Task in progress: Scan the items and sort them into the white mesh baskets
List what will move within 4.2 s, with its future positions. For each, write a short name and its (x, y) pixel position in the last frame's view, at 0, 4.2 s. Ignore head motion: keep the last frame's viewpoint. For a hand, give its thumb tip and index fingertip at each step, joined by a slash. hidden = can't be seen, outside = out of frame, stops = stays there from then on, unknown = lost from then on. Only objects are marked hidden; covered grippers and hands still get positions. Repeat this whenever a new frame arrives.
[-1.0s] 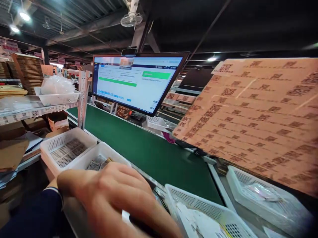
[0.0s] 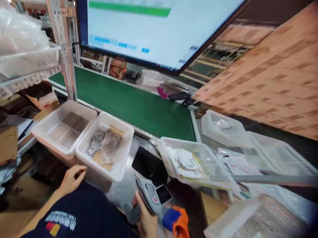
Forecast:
left hand: (84, 170)/(87, 168) (91, 117)/(89, 116)

